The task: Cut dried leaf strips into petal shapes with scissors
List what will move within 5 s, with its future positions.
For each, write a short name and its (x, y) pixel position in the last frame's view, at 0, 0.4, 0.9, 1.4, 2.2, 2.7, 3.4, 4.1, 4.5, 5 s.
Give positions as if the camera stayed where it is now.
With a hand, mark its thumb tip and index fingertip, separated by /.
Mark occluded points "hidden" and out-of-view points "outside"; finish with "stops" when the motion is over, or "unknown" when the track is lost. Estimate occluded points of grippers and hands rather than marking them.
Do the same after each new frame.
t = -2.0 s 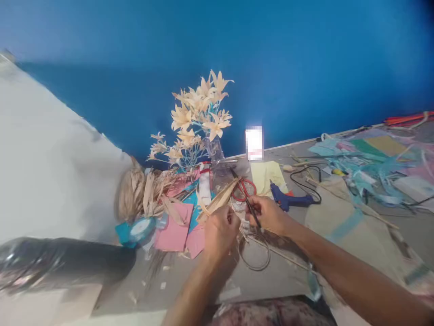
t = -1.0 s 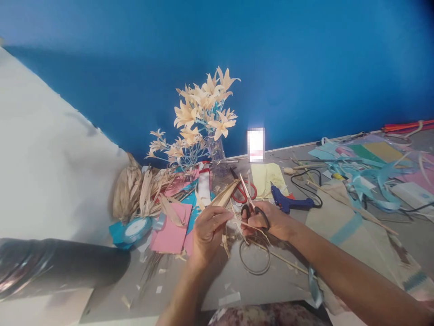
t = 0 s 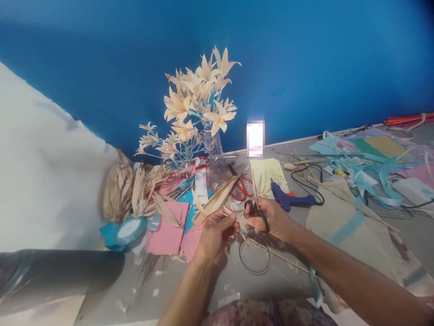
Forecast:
black-handled scissors: (256, 206) (253, 209) (256, 205) (256, 209) (257, 205) (251, 207) (236, 226) (238, 225) (239, 225) (255, 208)
dried leaf strip: (237, 216) (243, 224) (247, 225) (244, 225) (239, 215) (232, 219) (226, 211) (226, 210) (225, 211) (239, 220)
left hand: (237, 214)/(233, 222) (245, 218)/(242, 225) (241, 214)/(237, 228) (237, 214)/(238, 227) (246, 222)/(244, 219) (236, 215)/(232, 218) (224, 211)/(223, 219) (227, 214)/(223, 219) (228, 214)/(224, 220) (242, 222)/(235, 230)
right hand: (246, 225)/(247, 215) (242, 227)/(247, 219) (247, 222)/(250, 216) (244, 223)/(248, 216) (245, 217)/(249, 212) (240, 220)/(247, 216) (235, 243)/(247, 243) (237, 240)/(248, 244) (237, 235)/(251, 245) (243, 223)/(246, 214)

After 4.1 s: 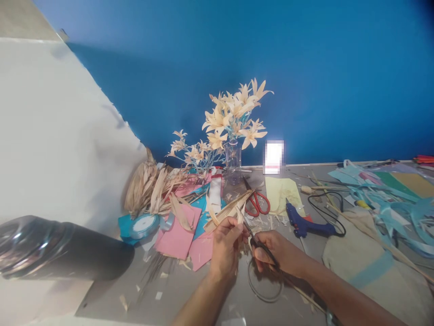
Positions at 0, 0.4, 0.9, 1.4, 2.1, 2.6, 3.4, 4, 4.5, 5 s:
black-handled scissors: (254, 238) (254, 238) (272, 224) (284, 218) (265, 226) (253, 244) (268, 223) (272, 224) stops
dried leaf strip: (242, 220) (242, 221) (254, 234) (258, 223) (246, 227) (232, 220) (248, 228) (258, 229) (261, 240) (258, 234)
left hand: (244, 225)/(239, 230) (244, 225)/(239, 230) (258, 236)/(250, 243) (255, 235)/(255, 230) (247, 226)/(244, 232) (233, 218)/(233, 224) (260, 239)/(253, 230) (262, 238)/(259, 235) (259, 234)/(260, 242) (259, 245)/(258, 249)
right hand: (253, 252)/(261, 261) (252, 248)/(265, 263) (260, 237)/(261, 229) (269, 222)/(272, 219) (255, 236)/(260, 242) (258, 259)/(259, 268) (256, 237)/(260, 231) (260, 235)/(262, 228) stops

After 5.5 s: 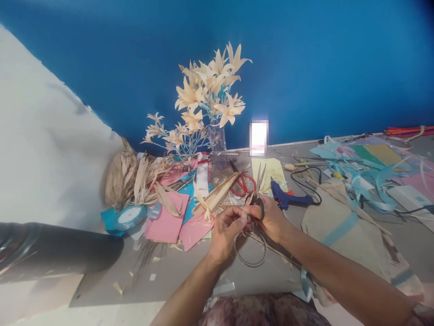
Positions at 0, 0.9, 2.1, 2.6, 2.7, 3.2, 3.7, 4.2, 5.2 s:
black-handled scissors: (258, 197) (258, 197) (258, 197) (259, 196) (260, 194) (255, 196) (239, 217) (241, 216) (249, 222)
dried leaf strip: (245, 215) (242, 218) (244, 214) (243, 214) (242, 213) (235, 197) (227, 196) (228, 198) (225, 212)
left hand: (245, 218)/(245, 220) (250, 223)/(240, 224) (238, 214)/(241, 218) (243, 215)/(244, 221) (234, 210)/(242, 218) (233, 206)/(232, 211) (227, 203)/(227, 209) (229, 204)/(227, 210) (222, 213)/(219, 216)
right hand: (245, 210)/(250, 207) (245, 213)/(249, 212) (245, 209)/(249, 209) (247, 206)/(249, 209) (247, 204)/(250, 208) (253, 194)/(246, 210) (241, 221)/(243, 241) (243, 220)/(246, 241) (257, 228)/(256, 244)

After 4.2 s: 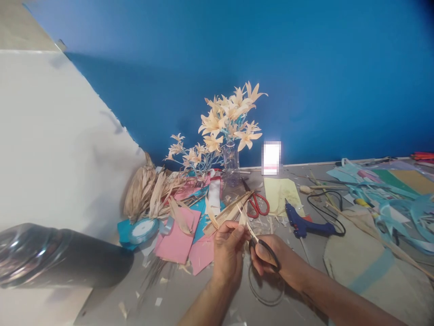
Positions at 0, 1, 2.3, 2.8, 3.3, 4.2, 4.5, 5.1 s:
black-handled scissors: (256, 240) (266, 248) (263, 264) (263, 267) (259, 242) (256, 241) (256, 243) (255, 248)
dried leaf strip: (242, 219) (240, 234) (233, 250) (231, 254) (233, 226) (242, 218) (240, 223) (239, 225)
left hand: (244, 226)/(241, 232) (237, 235)/(234, 238) (231, 250)/(226, 249) (229, 252)/(223, 250) (230, 229)/(226, 233) (244, 225)/(241, 234) (235, 225)/(236, 229) (241, 226)/(237, 235)
right hand: (260, 246)/(261, 270) (276, 256)/(273, 275) (271, 295)/(282, 293) (271, 296)/(281, 297) (273, 258)/(271, 272) (264, 261)/(265, 269) (263, 263)/(266, 270) (258, 267)/(270, 276)

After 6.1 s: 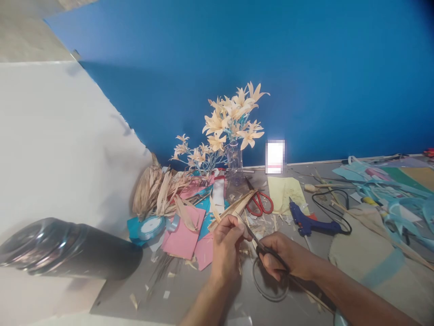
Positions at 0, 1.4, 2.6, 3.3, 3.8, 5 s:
black-handled scissors: (258, 244) (265, 224) (279, 226) (275, 218) (277, 210) (268, 246)
dried leaf strip: (242, 224) (249, 228) (263, 235) (261, 225) (262, 208) (249, 237)
left hand: (244, 227)/(240, 232) (249, 224)/(245, 231) (261, 233)/(260, 237) (265, 228)/(263, 231) (264, 214)/(259, 216) (250, 239)/(245, 235)
right hand: (260, 266)/(275, 274) (257, 239)/(262, 241) (265, 242)/(269, 234) (263, 232)/(266, 225) (265, 218)/(266, 218) (278, 270)/(285, 272)

